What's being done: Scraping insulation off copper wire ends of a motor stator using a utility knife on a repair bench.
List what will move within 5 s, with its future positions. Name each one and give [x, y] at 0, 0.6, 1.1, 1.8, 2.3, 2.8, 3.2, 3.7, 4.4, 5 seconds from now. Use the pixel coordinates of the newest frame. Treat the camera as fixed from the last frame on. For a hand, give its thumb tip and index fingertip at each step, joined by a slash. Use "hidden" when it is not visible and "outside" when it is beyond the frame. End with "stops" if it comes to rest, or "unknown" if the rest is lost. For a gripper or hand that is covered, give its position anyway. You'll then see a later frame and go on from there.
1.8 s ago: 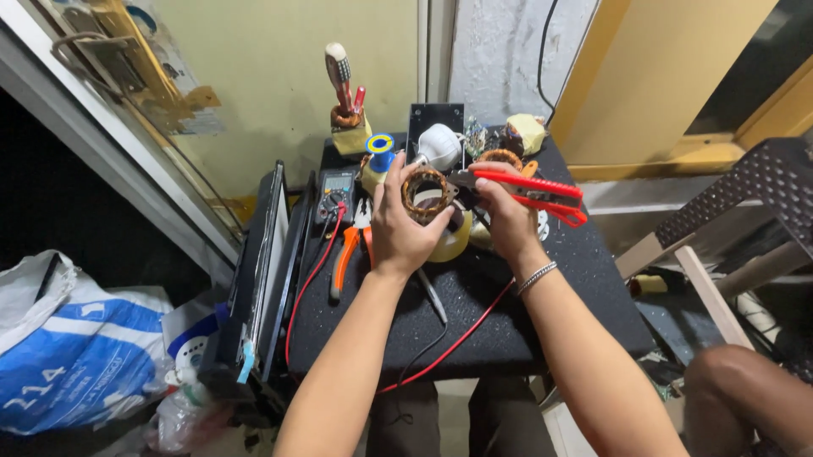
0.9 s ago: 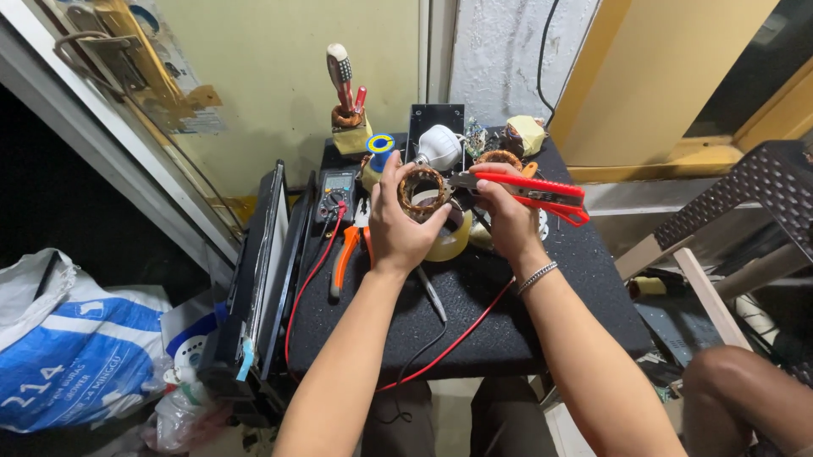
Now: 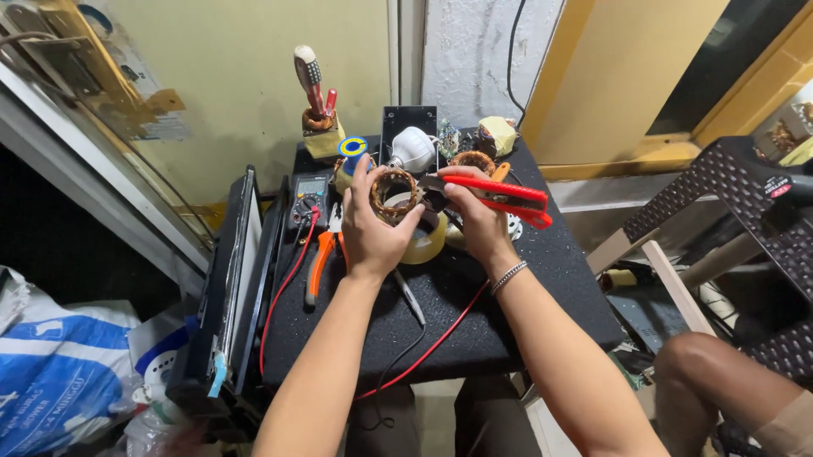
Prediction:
left hand: [419, 209]/[362, 153] [420, 208]/[362, 153] [419, 207]/[361, 151] [417, 204]/[359, 151] [415, 203]/[354, 151] [414, 202]/[353, 150] [414, 200]/[351, 151] [416, 198]/[352, 154] [426, 200]/[384, 167] [362, 188]/[385, 184]
right hand: [443, 186]/[437, 173] [443, 190]/[435, 177] [442, 190]/[436, 177] [443, 195]/[435, 178] [433, 195]/[432, 177] [433, 195]/[430, 179] [434, 192]/[432, 178] [437, 190]/[434, 174] [452, 176]/[451, 158] [434, 198]/[429, 183]

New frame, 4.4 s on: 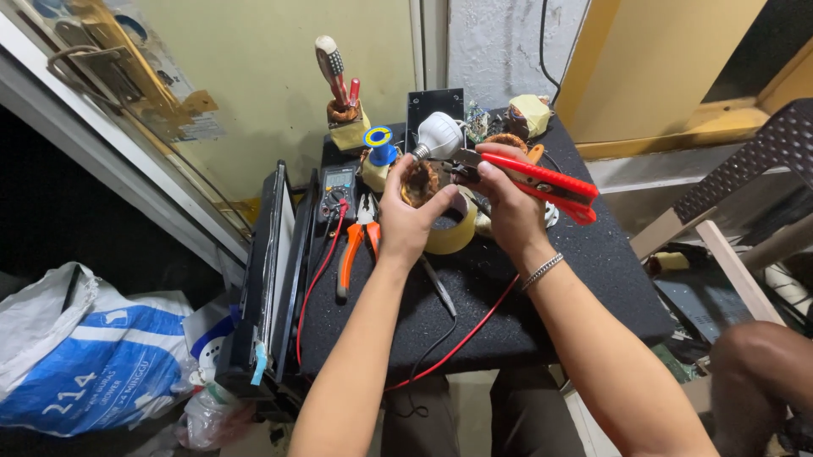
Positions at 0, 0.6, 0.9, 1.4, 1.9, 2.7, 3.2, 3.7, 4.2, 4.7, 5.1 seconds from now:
copper-wound motor stator: [419, 185] [419, 201] [410, 202] stops
red utility knife: [533, 180] [521, 191] [512, 189] stops
left hand: [453, 189]/[409, 157] [386, 180]/[410, 174] [381, 183]/[403, 174] [383, 179]/[404, 179] [383, 178]/[405, 182] [383, 177]/[405, 182] [380, 176]/[404, 182] stops
right hand: [479, 163]/[477, 144] [460, 187]/[455, 171] [454, 189]/[446, 171] [453, 192]/[445, 177] [452, 193]/[444, 177] [452, 191]/[443, 172] [452, 195]/[446, 182] [448, 193]/[440, 177] [449, 190]/[442, 172] [450, 199]/[442, 187] [452, 193]/[444, 179]

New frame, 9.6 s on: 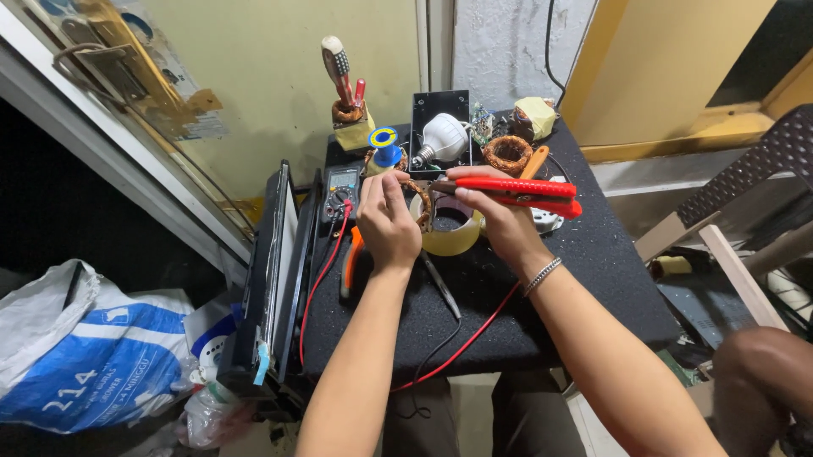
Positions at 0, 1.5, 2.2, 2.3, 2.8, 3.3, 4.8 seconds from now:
copper-wound motor stator: [413, 203] [407, 202] [406, 203] [404, 202] [406, 203] [409, 204] [391, 180]
red utility knife: [513, 192] [508, 198] [506, 197] [508, 197] [507, 194] [510, 195] [509, 170]
left hand: [384, 177]/[408, 182] [375, 176]/[400, 180] [375, 176]/[400, 179] [375, 175]/[400, 179] [377, 177]/[403, 182] [378, 178]/[406, 182] [369, 170]/[390, 159]
right hand: [454, 196]/[445, 177] [449, 201]/[444, 191] [451, 196]/[444, 185] [448, 204]/[443, 194] [450, 196]/[444, 182] [451, 199]/[445, 185] [530, 139]/[519, 117]

